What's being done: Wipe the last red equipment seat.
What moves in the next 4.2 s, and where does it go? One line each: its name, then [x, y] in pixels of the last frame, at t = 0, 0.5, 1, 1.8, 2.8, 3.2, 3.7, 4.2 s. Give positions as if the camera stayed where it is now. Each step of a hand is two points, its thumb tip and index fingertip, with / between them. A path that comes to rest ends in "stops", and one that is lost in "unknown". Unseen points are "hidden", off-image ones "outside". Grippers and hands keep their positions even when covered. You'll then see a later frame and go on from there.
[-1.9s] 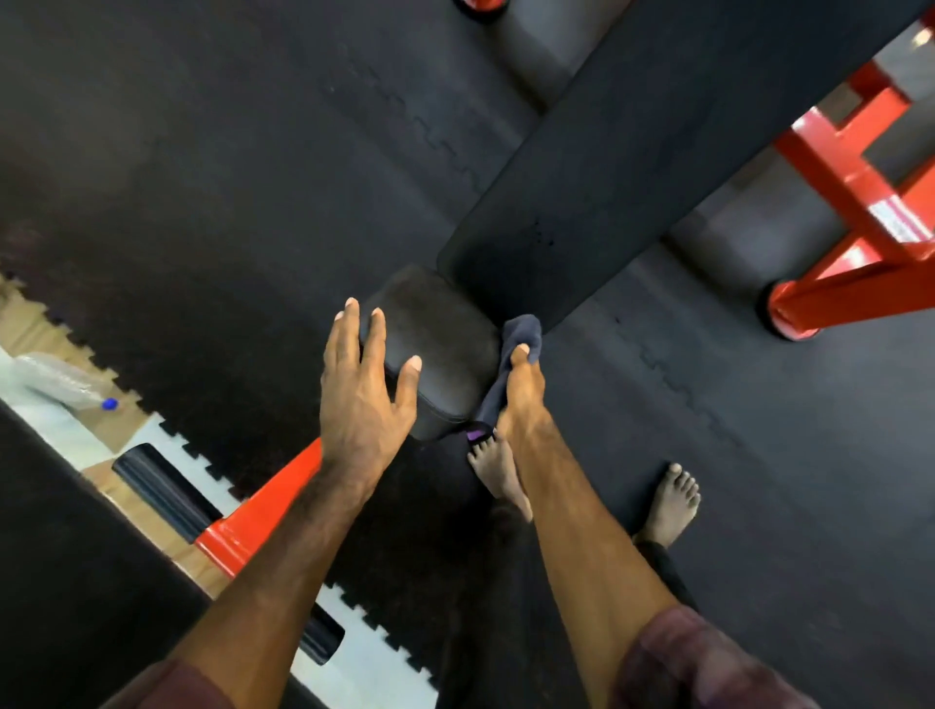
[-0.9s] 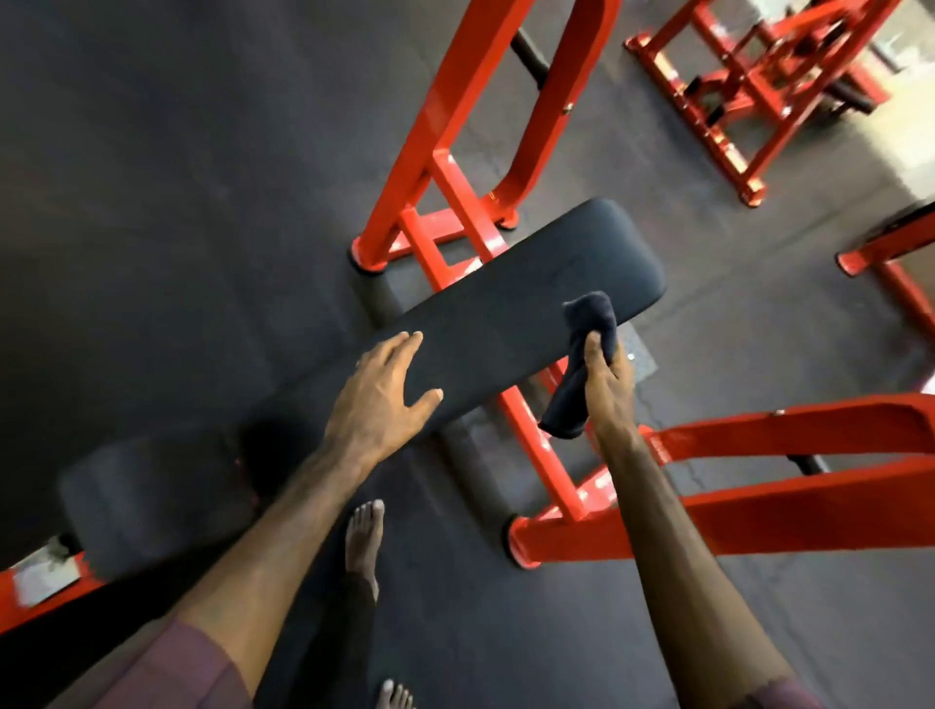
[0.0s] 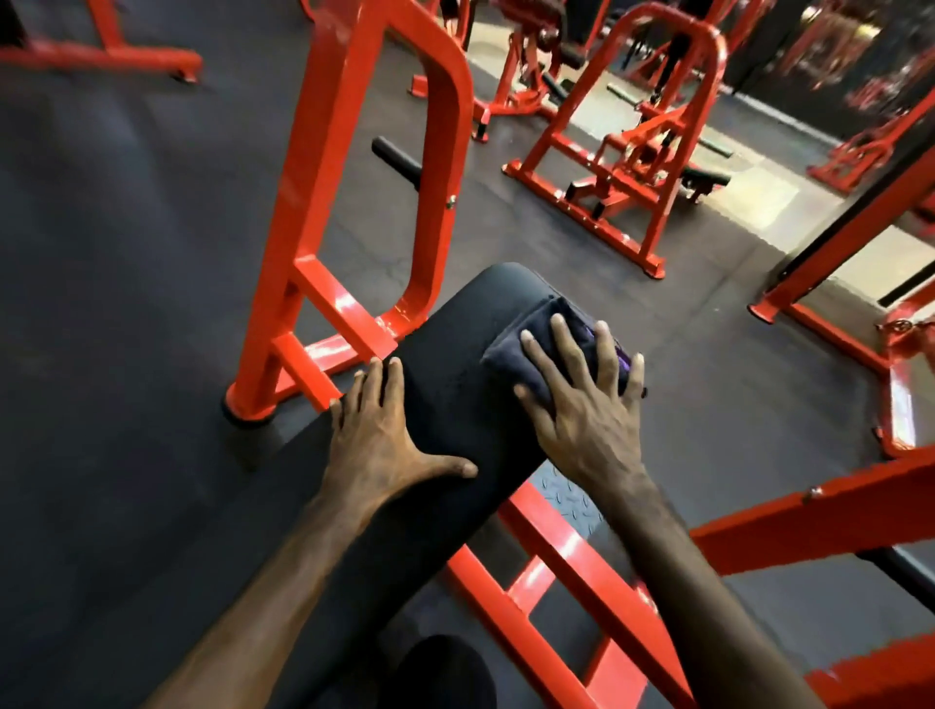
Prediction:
dark grey and purple cleaning cloth: [555, 351] [556, 323] [517, 301] [509, 310] [493, 415] [505, 421] [485, 425] [442, 395]
left hand: [475, 464]/[389, 359] [475, 467]/[388, 354] [478, 464]/[388, 352] [468, 460]/[386, 363] [435, 472]/[357, 392] [432, 476]/[353, 399] [402, 501]/[316, 423] [375, 512]/[290, 435]
right hand: [526, 390]/[536, 338] [500, 327]/[509, 281] [455, 323]/[456, 281] [455, 320]/[466, 279] [449, 454]/[444, 397] [465, 455]/[464, 399] [438, 449]/[438, 392] [392, 410]/[398, 358]

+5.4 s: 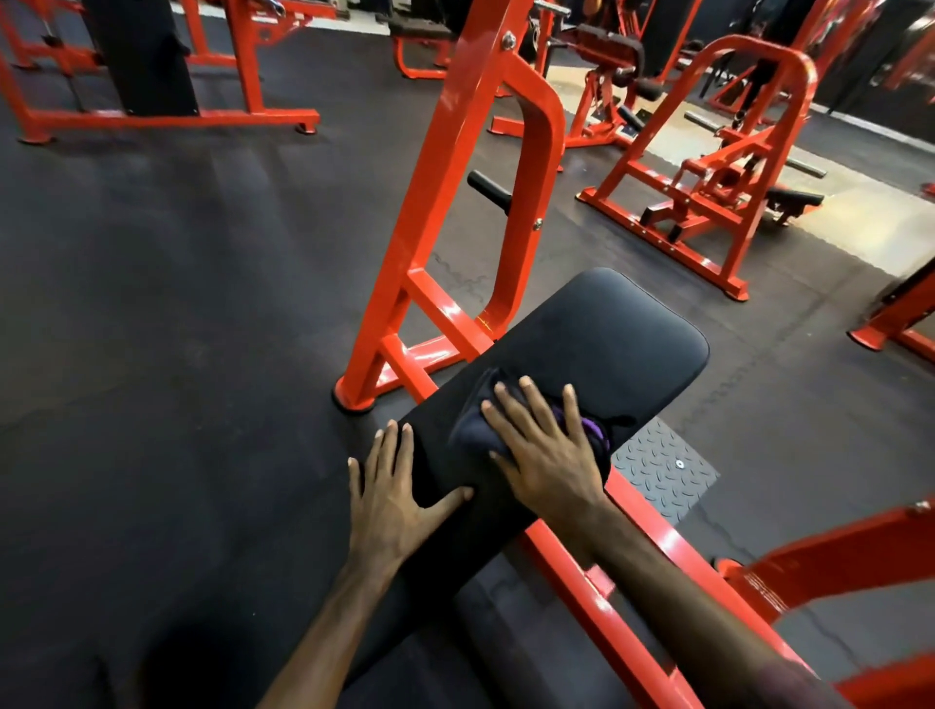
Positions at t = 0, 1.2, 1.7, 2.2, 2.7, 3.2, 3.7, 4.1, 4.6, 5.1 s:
dark grey and purple cleaning cloth: [526, 424] [518, 469] [485, 456] [453, 430] [423, 439] [401, 492] [410, 535] [395, 543] [390, 523] [367, 507]
left hand: [465, 486]/[401, 425] [443, 525]/[376, 457] [423, 536]/[357, 468] [415, 539]/[347, 468] [387, 560]/[313, 493] [368, 574]/[297, 503] [360, 585]/[298, 514] [353, 596]/[295, 524] [319, 601]/[265, 542] [277, 586]/[240, 546]
right hand: [498, 445]/[497, 399] [489, 499]/[490, 446] [450, 472]/[455, 420] [416, 444]/[423, 397] [380, 467]/[384, 421] [375, 527]/[364, 472] [400, 578]/[379, 520] [389, 592]/[367, 532] [374, 555]/[358, 501] [337, 528]/[333, 476]

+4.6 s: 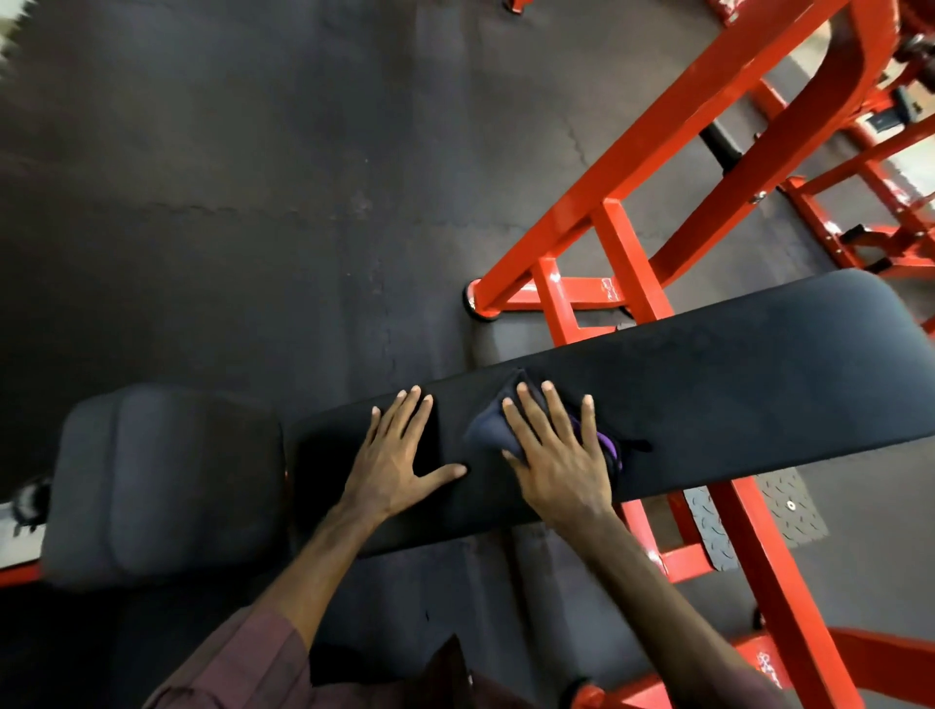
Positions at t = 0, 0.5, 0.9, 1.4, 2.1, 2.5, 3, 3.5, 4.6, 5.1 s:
dark grey and purple cleaning cloth: [541, 430] [522, 407] [502, 410] [491, 401] [471, 457] [465, 476] [439, 474] [435, 442] [388, 446] [358, 441]
left hand: [460, 464]/[422, 396] [427, 436]/[398, 390] [395, 426]/[376, 388] [389, 431]/[371, 393] [381, 452]/[360, 414] [375, 498]/[340, 465] [360, 551]/[301, 522] [351, 550]/[300, 522] [365, 544]/[294, 549] [364, 545]/[291, 550]
right hand: [515, 450]/[519, 398] [490, 412]/[501, 367] [475, 418]/[483, 372] [461, 404]/[475, 360] [453, 484]/[439, 430] [451, 510]/[424, 462] [427, 505]/[400, 461] [409, 467]/[397, 421] [379, 477]/[348, 451] [330, 473]/[303, 443]

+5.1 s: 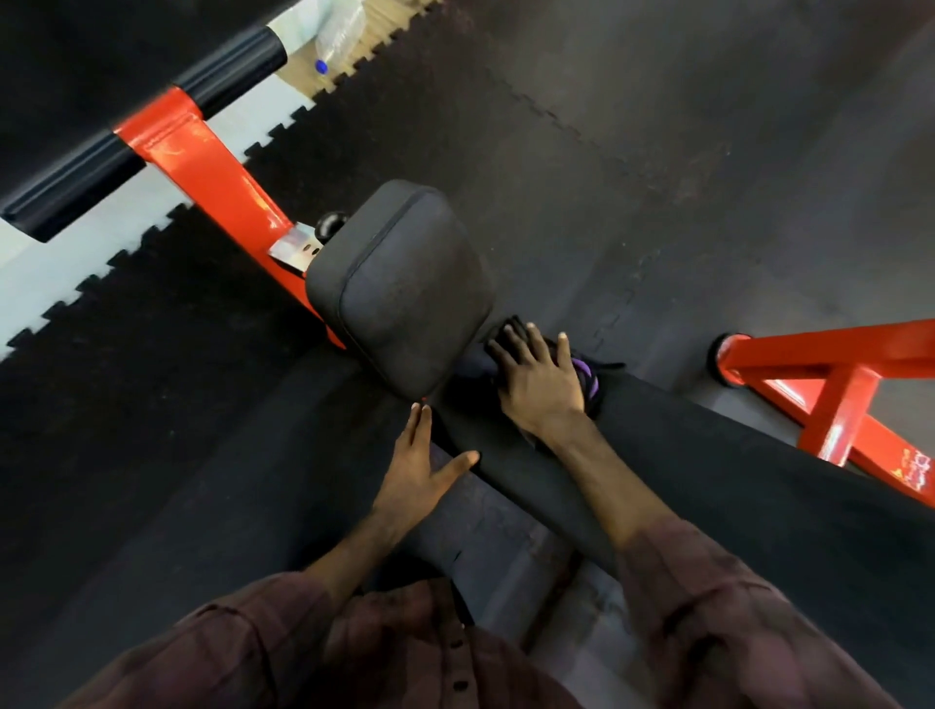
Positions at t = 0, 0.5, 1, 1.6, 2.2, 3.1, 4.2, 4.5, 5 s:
dark grey and purple cleaning cloth: [533, 374] [511, 375] [474, 423] [493, 478] [459, 476] [573, 535] [790, 689] outside outside
left hand: [472, 454]/[423, 407] [467, 482]/[426, 420] [385, 486]/[399, 439] [395, 475]/[427, 426] [478, 441]/[509, 422] [600, 487]/[640, 478] [821, 627]/[889, 599] [932, 699]/outside outside
right hand: [493, 378]/[493, 339] [460, 378]/[463, 346] [433, 444]/[417, 404] [457, 494]/[451, 463] [503, 497]/[475, 467] [625, 596]/[628, 591] outside outside outside

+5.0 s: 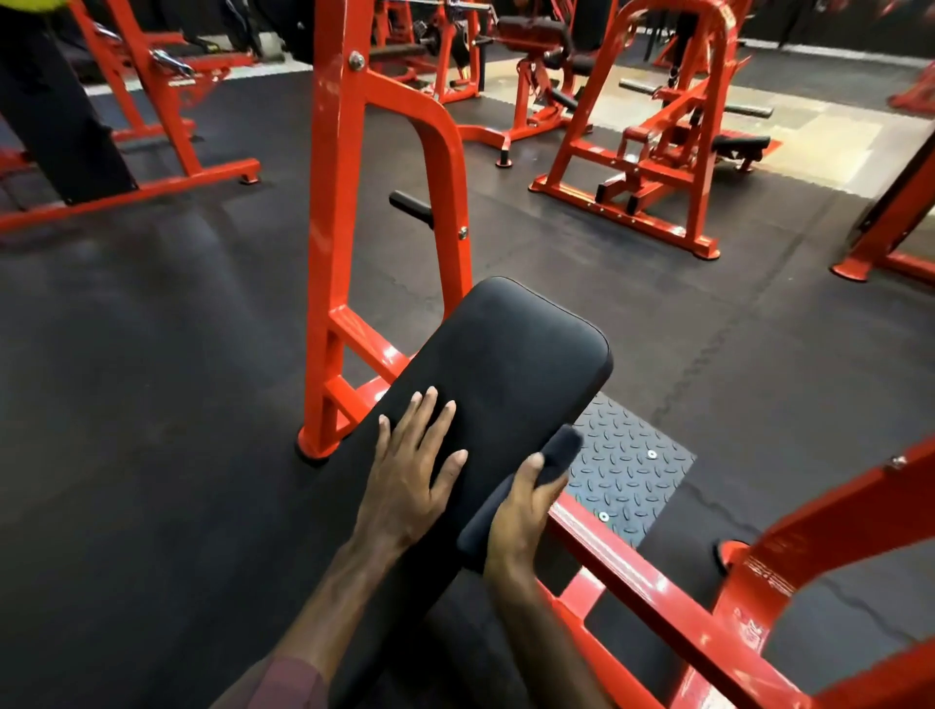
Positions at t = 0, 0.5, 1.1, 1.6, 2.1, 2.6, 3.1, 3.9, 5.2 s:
dark grey and purple cleaning cloth: [517, 491] [569, 410] [570, 396] [579, 357] [546, 311] [525, 296] [500, 292] [476, 306] [345, 457]
left hand: [457, 448]/[446, 402] [463, 417]/[439, 367] [462, 418]/[429, 363] [464, 416]/[432, 360] [464, 414]/[433, 358] [458, 412]/[419, 360] [451, 410]/[405, 363] [382, 443]/[352, 415] [267, 582]/[235, 555]
right hand: [545, 443]/[573, 435] [589, 380]/[624, 374] [555, 373]/[603, 349] [566, 316]/[577, 311] [518, 286]/[529, 289] [496, 278]/[504, 279] [456, 282]/[470, 285] [402, 348]/[428, 336] [275, 516]/[305, 493]

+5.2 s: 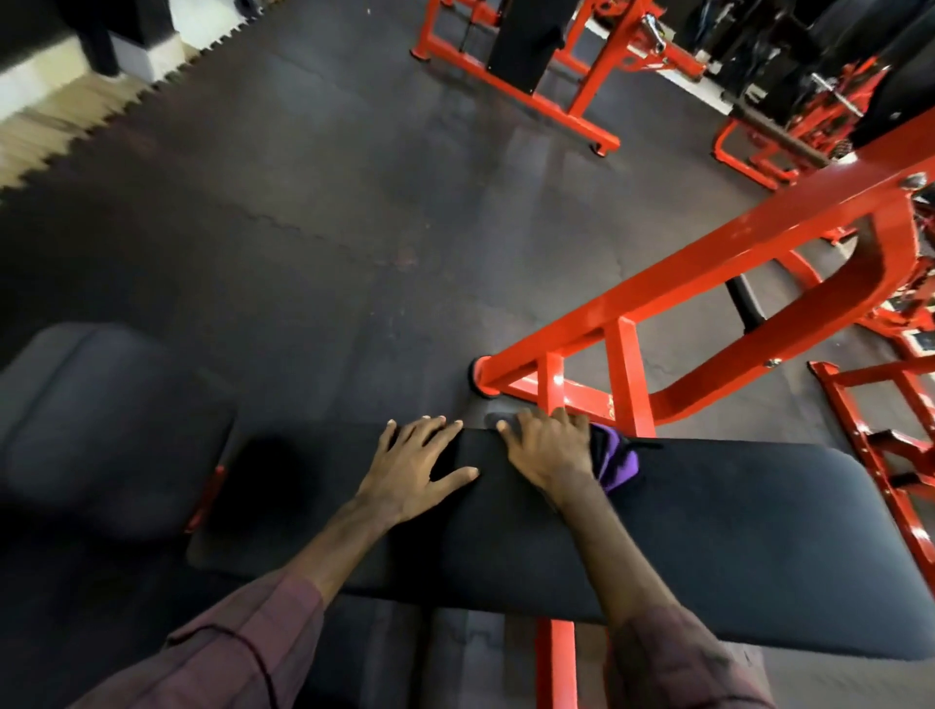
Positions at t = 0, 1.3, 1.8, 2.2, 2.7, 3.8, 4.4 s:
dark grey and purple cleaning cloth: [584, 447] [423, 441] [372, 435] [317, 431] [261, 534] [295, 460] [422, 328]
left hand: [471, 468]/[454, 421] [340, 503]/[314, 454] [296, 526]/[274, 480] [244, 566]/[235, 519] [159, 601]/[161, 596] [141, 418]/[153, 396] [279, 216]/[305, 209]
right hand: [506, 430]/[525, 433] [352, 427]/[375, 424] [295, 426]/[317, 421] [247, 455]/[249, 438] [182, 603]/[180, 586] [281, 401]/[286, 396] [431, 227]/[437, 243]

